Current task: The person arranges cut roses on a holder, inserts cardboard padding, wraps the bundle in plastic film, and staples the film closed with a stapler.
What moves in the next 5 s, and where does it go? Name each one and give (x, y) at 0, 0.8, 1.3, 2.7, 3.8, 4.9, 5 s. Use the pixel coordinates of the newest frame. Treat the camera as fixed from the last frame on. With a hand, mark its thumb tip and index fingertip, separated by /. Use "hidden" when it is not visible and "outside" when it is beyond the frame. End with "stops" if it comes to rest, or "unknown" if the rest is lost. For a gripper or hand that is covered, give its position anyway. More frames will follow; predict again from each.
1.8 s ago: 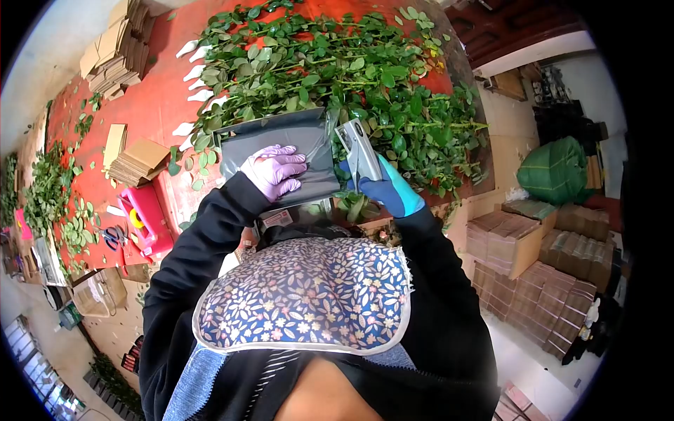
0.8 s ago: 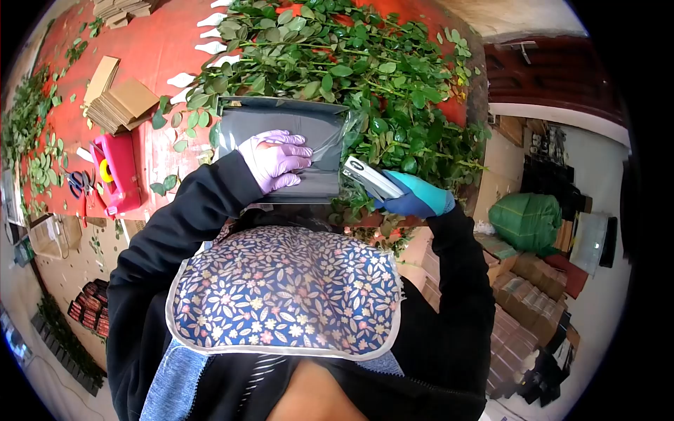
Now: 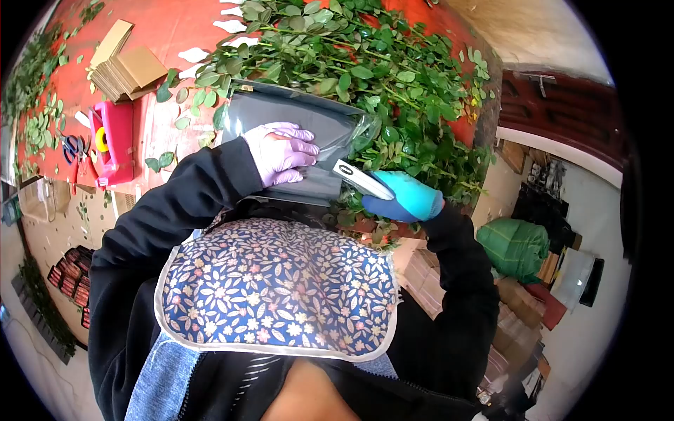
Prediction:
silver-grey plier stapler: (362, 181) (282, 189) (152, 172) hidden hidden (193, 132) (193, 132)
left hand: (298, 178)/(311, 160) (290, 218)/(322, 162) (170, 169)/(165, 151) (368, 162)/(376, 97) (355, 238)/(360, 234) (119, 150)/(120, 161) (123, 150)/(125, 157)
right hand: (367, 203)/(363, 185) (343, 201)/(338, 157) (374, 134)/(354, 130) (395, 141)/(390, 127) (376, 157)/(367, 131) (350, 210)/(338, 189) (258, 223)/(233, 205)

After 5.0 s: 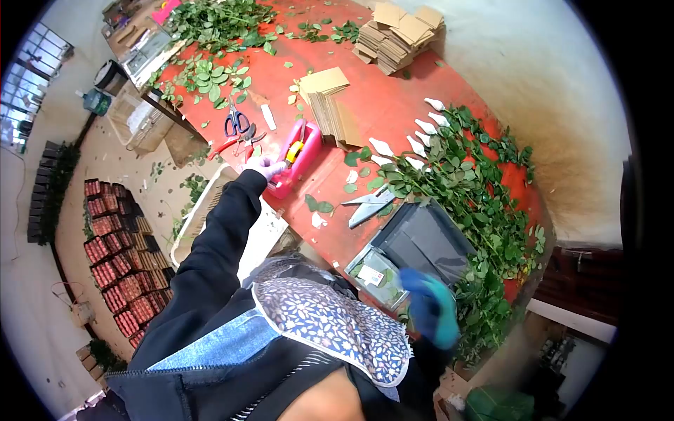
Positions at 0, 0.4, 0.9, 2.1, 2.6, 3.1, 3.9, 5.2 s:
strip of clear tape: hidden (250, 225) (251, 246) (457, 256) hidden hidden (421, 299) hidden
left hand: (284, 164)/(279, 169) (228, 259)/(226, 264) (241, 269)/(240, 274) (461, 310)/(455, 314) (443, 314)/(439, 319) (433, 320)/(429, 323) (416, 293)/(407, 291) (340, 184)/(324, 184)
right hand: (411, 296)/(409, 282) (286, 244)/(282, 243) (274, 212)/(266, 215) (449, 249)/(443, 244) (482, 309)/(477, 302) (435, 323)/(432, 314) (434, 321)/(430, 314) (408, 345)/(409, 333)

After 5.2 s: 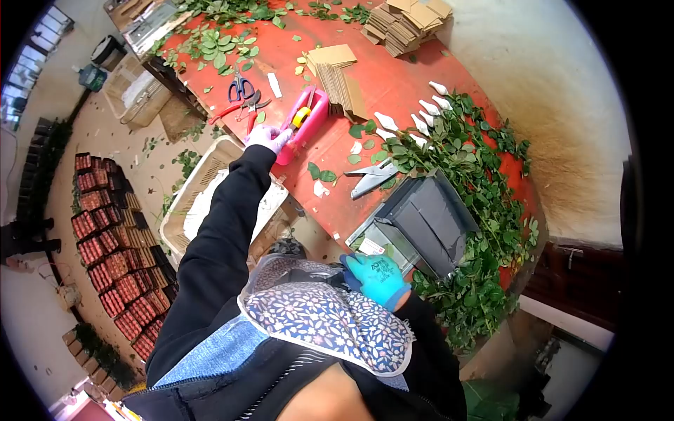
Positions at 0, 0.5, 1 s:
strip of clear tape: hidden (262, 195) (286, 219)
left hand: (287, 134)/(277, 138) (252, 208)/(251, 212) (289, 243)/(292, 248)
right hand: (349, 278)/(349, 264) (286, 182)/(278, 178) (316, 209)/(306, 204)

